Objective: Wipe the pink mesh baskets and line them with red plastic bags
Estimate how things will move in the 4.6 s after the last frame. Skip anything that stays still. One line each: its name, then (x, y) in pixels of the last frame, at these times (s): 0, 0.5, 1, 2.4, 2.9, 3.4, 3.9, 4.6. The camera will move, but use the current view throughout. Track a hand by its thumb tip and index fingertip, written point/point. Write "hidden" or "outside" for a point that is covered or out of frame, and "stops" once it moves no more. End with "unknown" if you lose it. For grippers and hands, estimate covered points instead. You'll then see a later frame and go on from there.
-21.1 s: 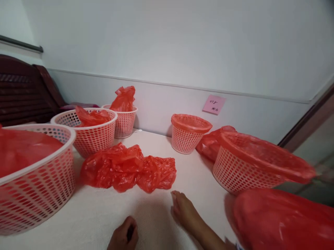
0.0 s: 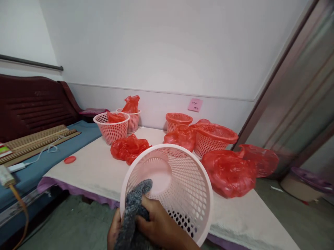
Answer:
large pink mesh basket: hidden (183, 205) (189, 210) (186, 199) (190, 206) (188, 208) (183, 202) (194, 191)
gray cleaning cloth: (133, 212) (150, 210) (165, 200) (156, 204) (166, 197) (164, 204) (174, 206) (164, 204)
right hand: (138, 219)/(130, 212) (153, 202)/(148, 197) (169, 197)/(164, 191) (154, 222)/(151, 204) (171, 201)/(167, 196) (168, 218)/(163, 209) (182, 228)/(175, 222) (166, 237)/(159, 215)

